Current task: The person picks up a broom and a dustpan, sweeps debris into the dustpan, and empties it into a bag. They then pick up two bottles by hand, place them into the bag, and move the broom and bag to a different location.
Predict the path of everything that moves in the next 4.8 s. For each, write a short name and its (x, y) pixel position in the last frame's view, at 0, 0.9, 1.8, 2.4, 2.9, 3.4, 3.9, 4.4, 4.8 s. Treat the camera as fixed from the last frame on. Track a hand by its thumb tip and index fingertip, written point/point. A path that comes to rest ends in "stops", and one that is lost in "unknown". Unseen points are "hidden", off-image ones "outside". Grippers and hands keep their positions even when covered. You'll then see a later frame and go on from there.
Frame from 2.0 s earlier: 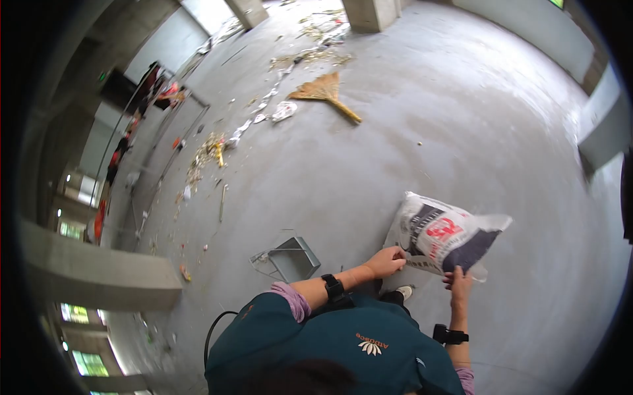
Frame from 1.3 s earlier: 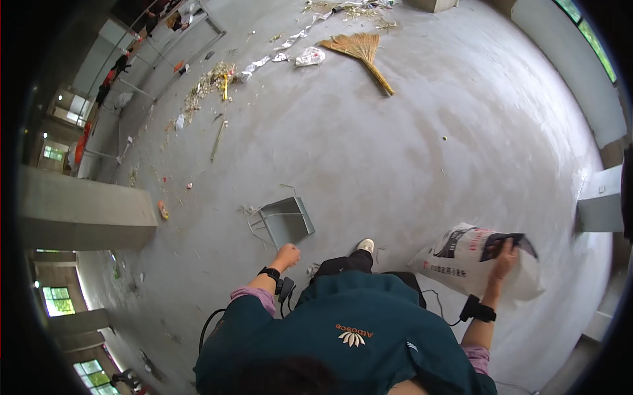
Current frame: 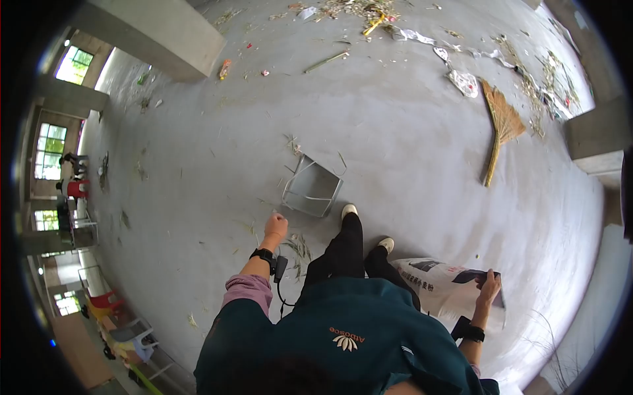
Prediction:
white printed woven sack: (450, 289) (422, 134) (303, 70) (276, 52) (271, 29) (254, 25) (211, 57) (221, 59) (221, 59)
grey metal long-handled dustpan: (313, 187) (302, 195) (231, 174) (223, 140) (219, 115) (221, 104) (217, 101) (222, 102) (221, 106)
left hand: (285, 219)/(283, 218) (254, 195)/(252, 203) (187, 176)/(186, 180) (178, 130)/(178, 133) (174, 103)/(173, 105) (181, 87)/(180, 89) (181, 86)/(180, 87) (185, 87)/(182, 88) (195, 85)/(193, 87)
right hand: (492, 269)/(487, 274) (444, 120)/(440, 129) (255, 7)/(257, 13) outside/(225, 3) outside (197, 6)/(199, 6) (190, 33)/(192, 33) (264, 45)/(263, 47) (238, 26)/(239, 29)

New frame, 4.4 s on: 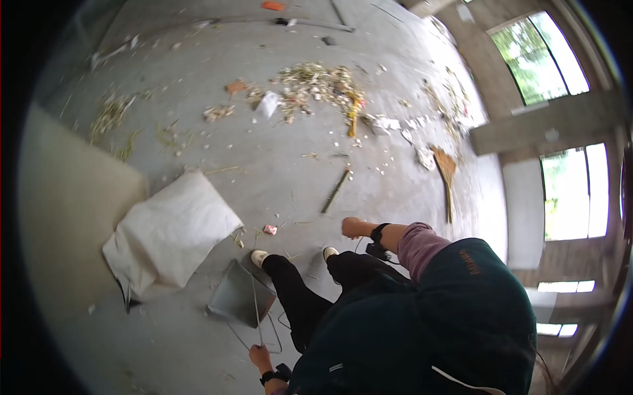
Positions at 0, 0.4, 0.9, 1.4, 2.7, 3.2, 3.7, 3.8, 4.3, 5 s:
grey metal long-handled dustpan: (241, 294) (263, 294) (325, 261) (383, 196) (458, 171) (459, 157) (473, 161) (473, 162) (462, 160) (435, 156)
left hand: (263, 344)/(260, 349) (267, 329)/(263, 333) (320, 256)/(312, 256) (372, 196)/(362, 198) (461, 158)/(457, 154) (464, 141)/(460, 138) (481, 145)/(479, 142) (482, 144)/(480, 142) (472, 142)/(471, 141) (464, 130)/(462, 130)
right hand: (345, 233)/(347, 238) (354, 243)/(348, 243) (434, 264)/(431, 266) (435, 255)/(432, 256) (479, 234)/(476, 233) (486, 223)/(483, 222) (491, 217)/(488, 217) (488, 216)/(485, 216) (469, 206)/(467, 207) (447, 204)/(446, 204)

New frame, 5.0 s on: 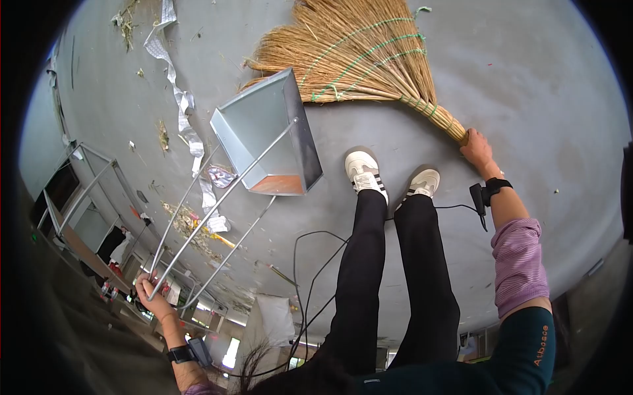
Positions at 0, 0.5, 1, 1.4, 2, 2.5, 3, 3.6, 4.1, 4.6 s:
grey metal long-handled dustpan: (267, 136) (249, 142) (198, 186) (166, 249) (178, 288) (159, 157) hidden (259, 86) (408, 303) (183, 191)
straw broom: (381, 69) (405, 91) hidden hidden hidden hidden hidden (573, 346) (608, 267) hidden
left hand: (143, 280)/(147, 274) (141, 274)/(141, 268) (187, 273)/(180, 263) (166, 303)/(174, 304) (164, 324)/(170, 326) (112, 282)/(117, 289) unknown
right hand: (466, 146)/(469, 134) (488, 229)/(504, 216) (526, 375)/(521, 375) (545, 392)/(546, 386) unknown

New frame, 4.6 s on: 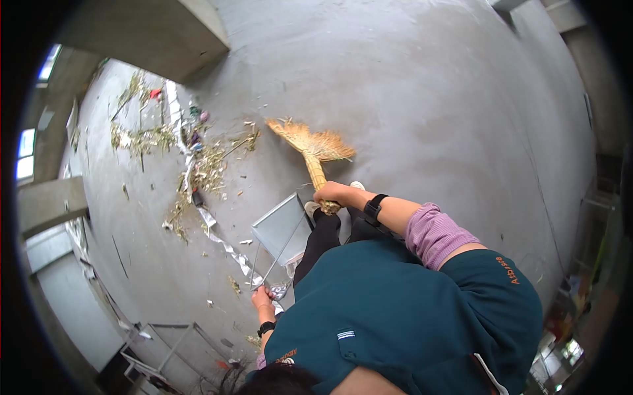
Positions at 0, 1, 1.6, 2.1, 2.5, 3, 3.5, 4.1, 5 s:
grey metal long-handled dustpan: (283, 229) (272, 251) (255, 237) (245, 226) (238, 221) (222, 211) (221, 209) (198, 214) (197, 204)
straw broom: (312, 153) (281, 97) (173, 185) (210, 122) (203, 162) (185, 113) (192, 58) (164, 124) (153, 114)
pile of straw and litter scraps: (210, 166) (210, 166) (155, 170) (151, 173) (175, 171) (182, 182) stops
left hand: (264, 285)/(264, 287) (289, 292)/(286, 290) (275, 279)/(280, 281) (265, 270)/(268, 274) (256, 263)/(258, 267) (239, 256)/(242, 261) (235, 259)/(238, 262) (218, 246)/(222, 250) (214, 233)/(215, 235)
right hand: (316, 199)/(320, 199) (274, 126)/(276, 127) (193, 191)/(197, 190) (242, 139)/(247, 137) (227, 175)/(232, 174) (226, 117)/(230, 117) (192, 74)/(195, 72) (180, 153)/(182, 153) (167, 112)/(172, 111)

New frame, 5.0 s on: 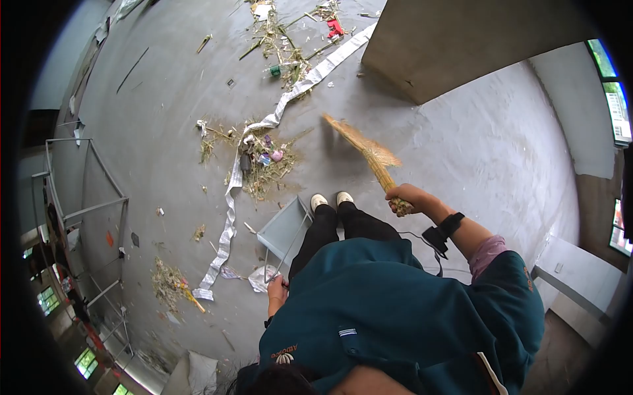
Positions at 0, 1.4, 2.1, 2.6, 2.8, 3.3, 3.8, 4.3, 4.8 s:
grey metal long-handled dustpan: (285, 230) (268, 193) (266, 185) (262, 201) (261, 208) (260, 219) (261, 224) (261, 234) (260, 238)
straw broom: (370, 155) (350, 73) (266, 100) (318, 60) (295, 84) (236, 141) (266, 75) (221, 131) (228, 146)
long white paper strip: (240, 153) (240, 153) (221, 133) (218, 152) (216, 155) (201, 190) (210, 200) (210, 200) (208, 205)
clear plastic bottle with green label: (279, 70) (279, 70) (279, 70) (279, 70) (279, 70) (279, 70) (279, 70) (201, 149) (201, 161)
pile of straw and litter scraps: (265, 168) (265, 168) (250, 158) (260, 168) stops
left hand: (283, 276)/(281, 278) (269, 242)/(269, 246) (269, 229)/(270, 233) (274, 235)/(276, 238) (278, 238)/(280, 241) (278, 241)/(279, 243) (285, 251)/(287, 251) (280, 251)/(282, 251) (280, 257)/(282, 258)
right hand: (387, 197)/(389, 200) (347, 112)/(351, 117) (348, 125)/(354, 124) (326, 80)/(331, 81) (319, 116)/(325, 117) (301, 127)/(310, 128) (281, 91)/(286, 90) (273, 124)/(282, 124) (269, 165)/(280, 159)

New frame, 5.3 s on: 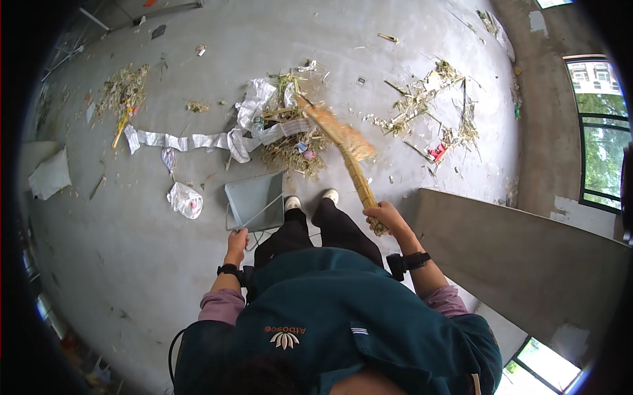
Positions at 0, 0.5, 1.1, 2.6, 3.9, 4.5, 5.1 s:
grey metal long-handled dustpan: (255, 201) (259, 201) (245, 196) (236, 174) (282, 156) stops
straw broom: (344, 145) (330, 149) (378, 126) (330, 166) (340, 162) stops
long white paper strip: (245, 128) (256, 124) (224, 134) stops
clear plastic bottle with green label: (259, 123) (276, 119) (198, 130) stops
pile of straw and litter scraps: (295, 148) (291, 148) (288, 134) (286, 142) stops
left hand: (246, 229)/(245, 232) (236, 229)/(237, 239) (219, 224)/(222, 235) (199, 218)/(202, 225) (297, 131)/(298, 129) (289, 131)/(286, 130) (285, 132)/(288, 136)
right hand: (366, 211)/(369, 216) (355, 215)/(363, 209) (389, 183)/(394, 186) (332, 249)/(345, 246) (281, 187)/(280, 189) stops

